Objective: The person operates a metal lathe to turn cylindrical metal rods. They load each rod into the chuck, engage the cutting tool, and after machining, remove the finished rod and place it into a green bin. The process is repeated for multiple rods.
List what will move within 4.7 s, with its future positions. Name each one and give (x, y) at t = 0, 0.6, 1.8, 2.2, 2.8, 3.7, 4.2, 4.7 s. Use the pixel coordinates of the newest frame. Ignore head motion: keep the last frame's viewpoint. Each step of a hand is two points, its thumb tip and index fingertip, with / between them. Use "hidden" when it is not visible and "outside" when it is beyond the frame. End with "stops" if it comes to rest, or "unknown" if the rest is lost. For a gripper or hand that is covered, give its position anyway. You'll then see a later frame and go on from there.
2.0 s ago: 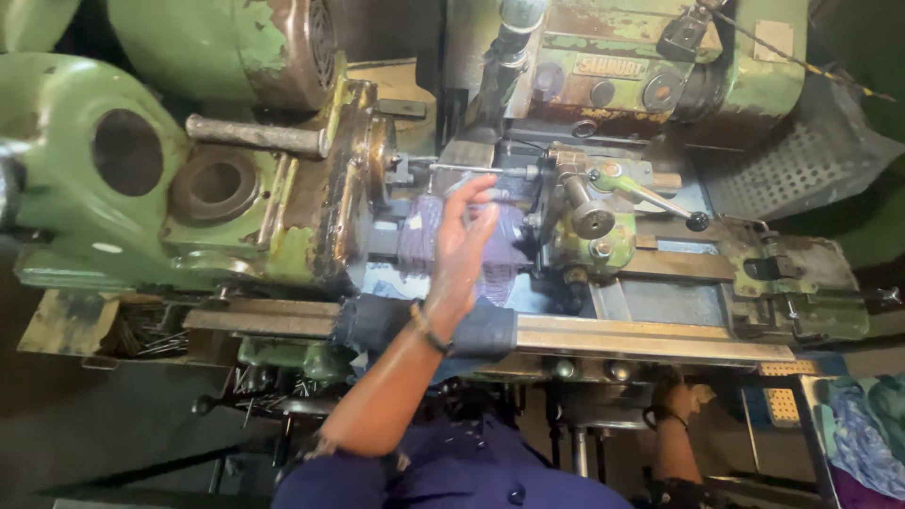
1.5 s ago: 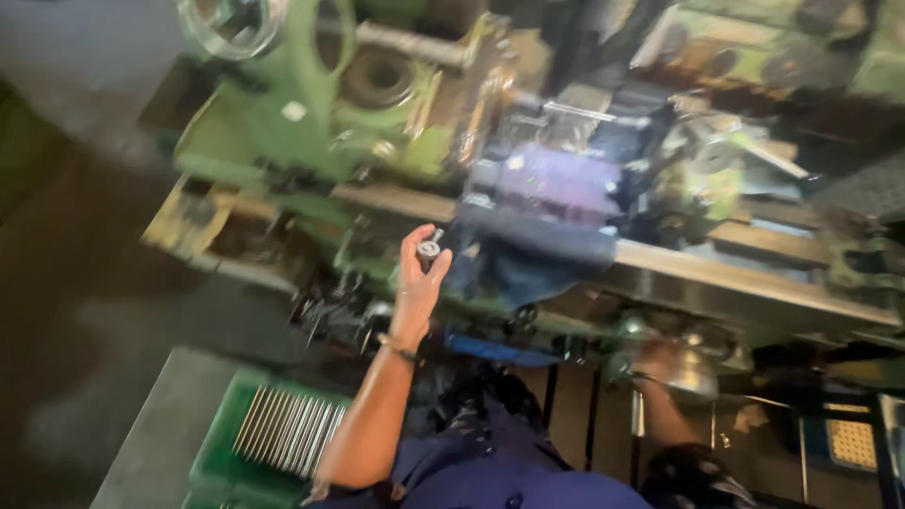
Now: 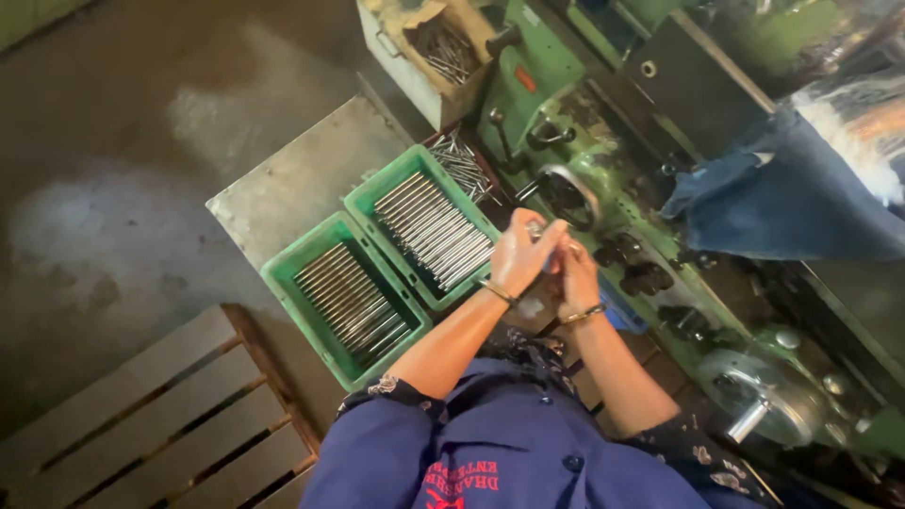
steel rod: (536, 233) (445, 227) hidden hidden hidden hidden hidden hidden
steel rod: hidden hidden hidden (434, 267) (539, 264) (535, 249) (601, 292) (506, 280)
metal ring clamp (lathe dog): (537, 230) (605, 260) (551, 259) (521, 264) (540, 263) hidden hidden (496, 239)
left hand: (560, 229)/(538, 227) (441, 231)/(448, 214) (400, 330)/(407, 318) (425, 236)/(441, 243) (521, 236)/(556, 254) (606, 334)/(589, 323) (633, 394)/(624, 380) (501, 240)/(501, 236)
right hand: (564, 235)/(556, 238) (631, 273)/(625, 275) (582, 265)/(577, 268) (554, 272)/(547, 273) (566, 281)/(562, 275) (572, 326)/(571, 360) (565, 367)/(576, 410) (663, 364)/(635, 359)

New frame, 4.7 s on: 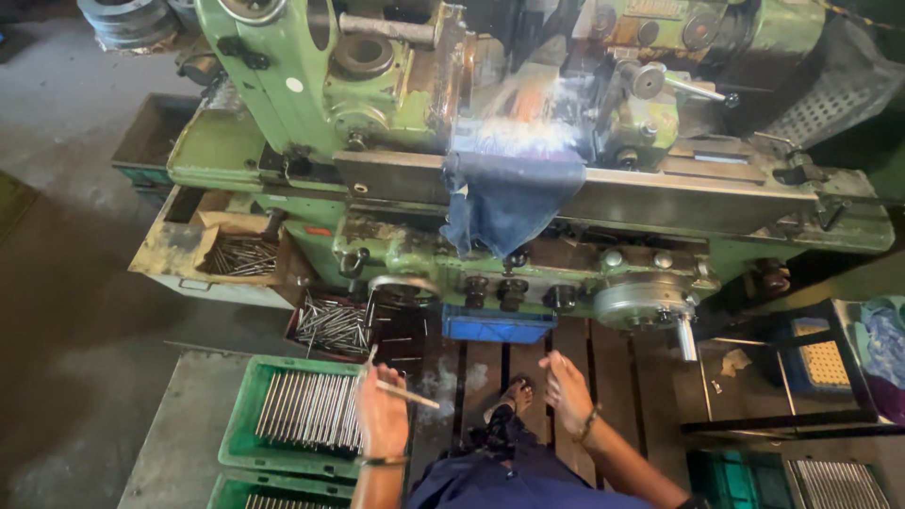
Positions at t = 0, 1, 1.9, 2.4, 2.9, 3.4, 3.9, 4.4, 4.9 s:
steel rod: (402, 392) (411, 394) (400, 354) (438, 257) (558, 71) (556, 95) (550, 93) (549, 92) (537, 90)
metal ring clamp (lathe dog): (368, 370) (375, 381) (364, 344) (405, 241) (531, 42) (529, 88) (524, 87) stops
tailstock lever with black knob: (696, 91) (696, 91) (696, 91) (696, 91) (682, 88) (679, 96) stops
small metal key: (552, 362) (580, 424) (572, 362) (585, 254) hidden hidden hidden hidden hidden
left hand: (371, 368)/(371, 364) (403, 383)/(394, 375) (391, 345)/(382, 337) (435, 252)/(423, 237) (557, 56)/(550, 52) (547, 75)/(551, 89) (543, 74)/(546, 87) (540, 73)/(541, 88) (540, 70)/(540, 82)
right hand: (553, 346)/(537, 359) (565, 410)/(571, 413) (560, 348)/(566, 353) (587, 253)/(585, 246) (705, 90)/(711, 89) (705, 99)/(710, 101) (707, 107)/(712, 110) stops

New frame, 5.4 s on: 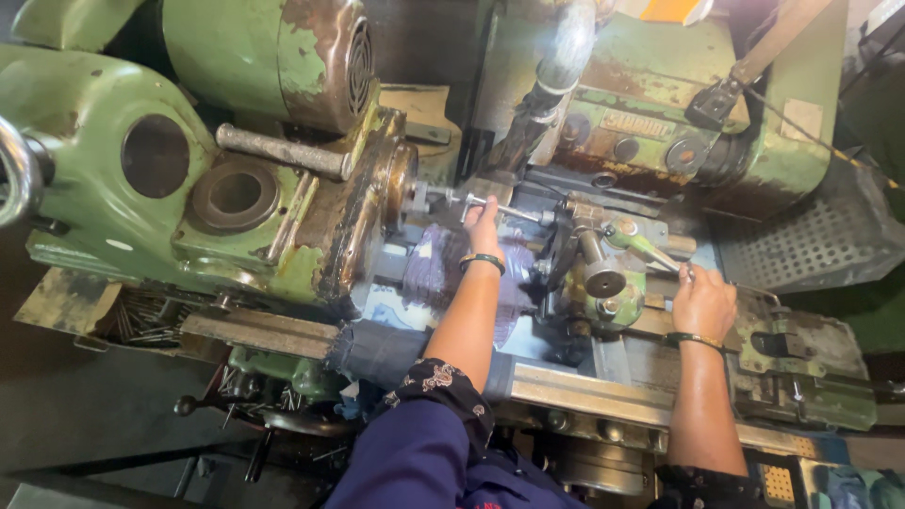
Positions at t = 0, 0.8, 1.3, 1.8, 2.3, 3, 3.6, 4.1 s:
steel rod: (503, 209) (489, 233) (478, 241) (479, 238) (514, 239) (263, 396) outside outside
metal ring clamp (lathe dog): (470, 201) (457, 202) (451, 203) (450, 201) (452, 200) (452, 200) hidden hidden
metal ring clamp (lathe dog): (452, 197) (456, 217) (451, 221) (451, 219) (400, 254) (273, 343) outside outside
tailstock lever with black knob: (651, 252) (653, 255) (646, 256) (655, 255) (667, 263) (667, 263) hidden hidden
left hand: (492, 187)/(492, 199) (475, 183)/(475, 191) (471, 185)/(472, 187) (469, 191)/(467, 193) (498, 198)/(491, 188) (287, 371)/(277, 327) (239, 505)/(225, 505) outside
right hand: (683, 268)/(688, 267) (681, 274)/(688, 283) (675, 278)/(683, 290) (678, 273)/(685, 269) (869, 507)/(831, 482) (659, 423)/(669, 425) (327, 476)/(310, 482) outside

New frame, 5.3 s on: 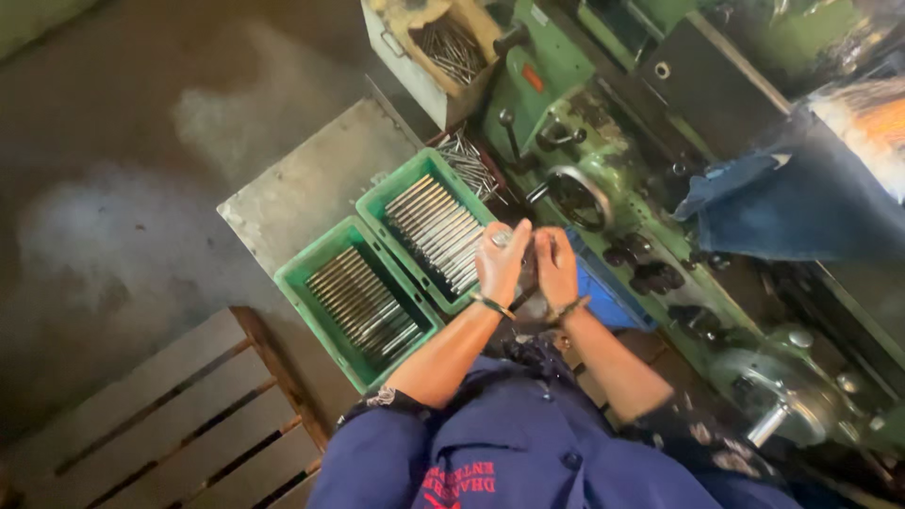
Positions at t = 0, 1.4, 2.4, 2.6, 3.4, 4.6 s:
steel rod: hidden hidden hidden (540, 269) (570, 284) (594, 279)
metal ring clamp (lathe dog): (502, 240) (596, 283) (567, 284) (566, 272) (573, 283) hidden
left hand: (527, 222)/(516, 233) (385, 301)/(390, 288) (416, 250)/(420, 265) (533, 243)/(546, 273) (558, 251)/(581, 287) (648, 378)/(640, 369)
right hand: (540, 234)/(534, 235) (621, 295)/(615, 297) (596, 299)/(587, 295) (594, 287)/(587, 282) (594, 306)/(592, 298) (599, 359)/(609, 399)

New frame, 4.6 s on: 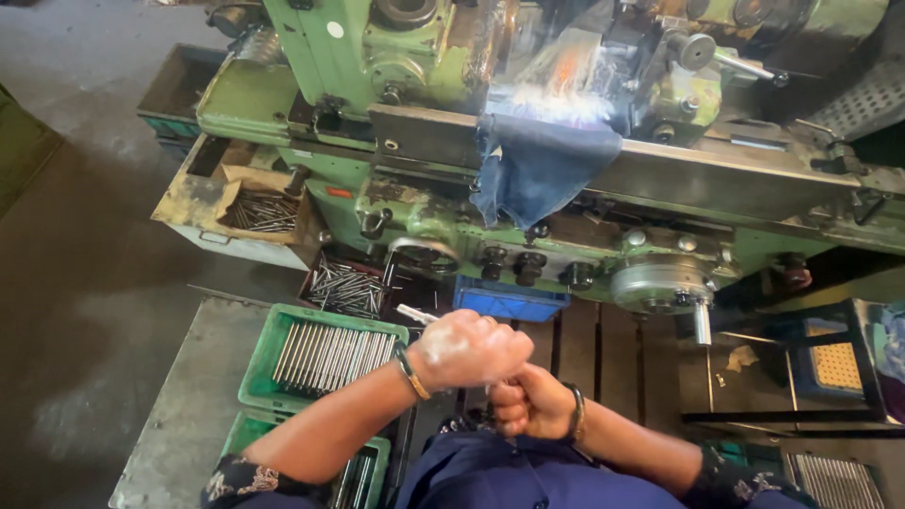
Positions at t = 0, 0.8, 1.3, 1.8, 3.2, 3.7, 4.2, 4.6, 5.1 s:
steel rod: (423, 317) (420, 344) (426, 315) (404, 344) (598, 43) (597, 46) (596, 41) (584, 39) (590, 27)
metal ring clamp (lathe dog): hidden hidden hidden (365, 323) (567, 39) (565, 44) (563, 41) (563, 40) (558, 28)
tailstock lever with black knob: (744, 66) (744, 66) (744, 66) (744, 66) (741, 28) (733, 40) stops
left hand: (513, 356)/(501, 355) (498, 350)/(479, 360) (506, 361)/(487, 361) (382, 310)/(375, 314) (591, 31)/(595, 36) (586, 32)/(585, 47) (584, 28)/(583, 40) (584, 27)/(581, 42) (577, 18)/(573, 27)
right hand: (496, 366)/(525, 390) (512, 344)/(515, 381) (490, 367)/(516, 398) (559, 314)/(543, 332) (751, 60)/(757, 66) (752, 71)/(756, 77) (752, 70)/(756, 75) (754, 68)/(758, 73) (751, 71)/(754, 79)

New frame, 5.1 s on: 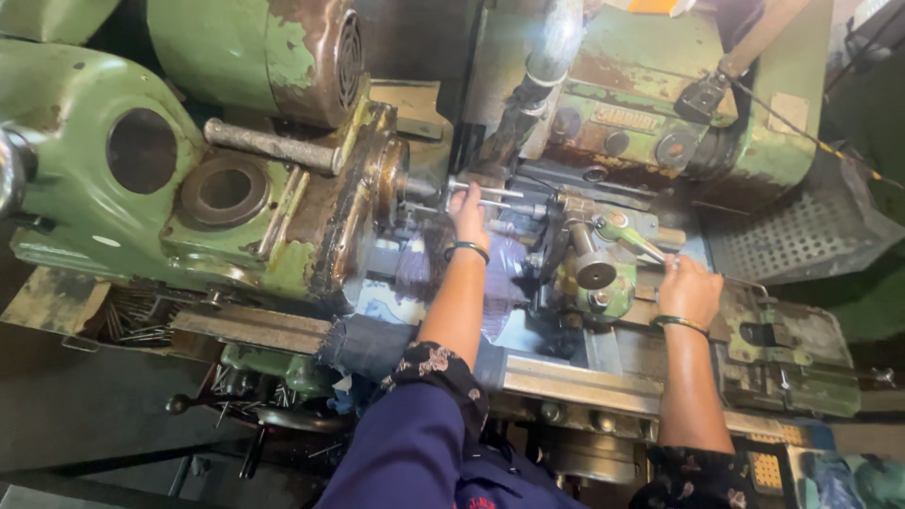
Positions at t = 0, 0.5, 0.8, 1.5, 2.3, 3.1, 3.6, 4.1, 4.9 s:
steel rod: (492, 204) (478, 231) (472, 230) (470, 231) (471, 229) (373, 301) (219, 439) outside outside
steel rod: (488, 189) (480, 200) (474, 201) (473, 201) (474, 200) (472, 206) (472, 206) hidden hidden
metal ring clamp (lathe dog): (455, 202) (449, 211) (444, 210) (441, 213) (442, 211) (369, 245) (229, 427) outside outside
metal ring clamp (lathe dog): (452, 184) (448, 194) (445, 195) (441, 195) (439, 196) (441, 199) (441, 199) hidden hidden
tailstock lever with black knob: (641, 243) (639, 245) (640, 243) (635, 246) (640, 242) (659, 260) (659, 260) hidden hidden
left hand: (473, 175)/(472, 181) (468, 178)/(464, 183) (464, 181)/(462, 185) (461, 187)/(462, 188) (458, 187)/(459, 188) (396, 269)/(371, 221) (249, 424)/(229, 415) outside outside
right hand: (670, 258)/(674, 263) (666, 271)/(673, 270) (669, 266)/(675, 268) (659, 271)/(666, 281) (666, 266)/(670, 255) (667, 427)/(651, 426) (522, 431)/(509, 430) outside outside

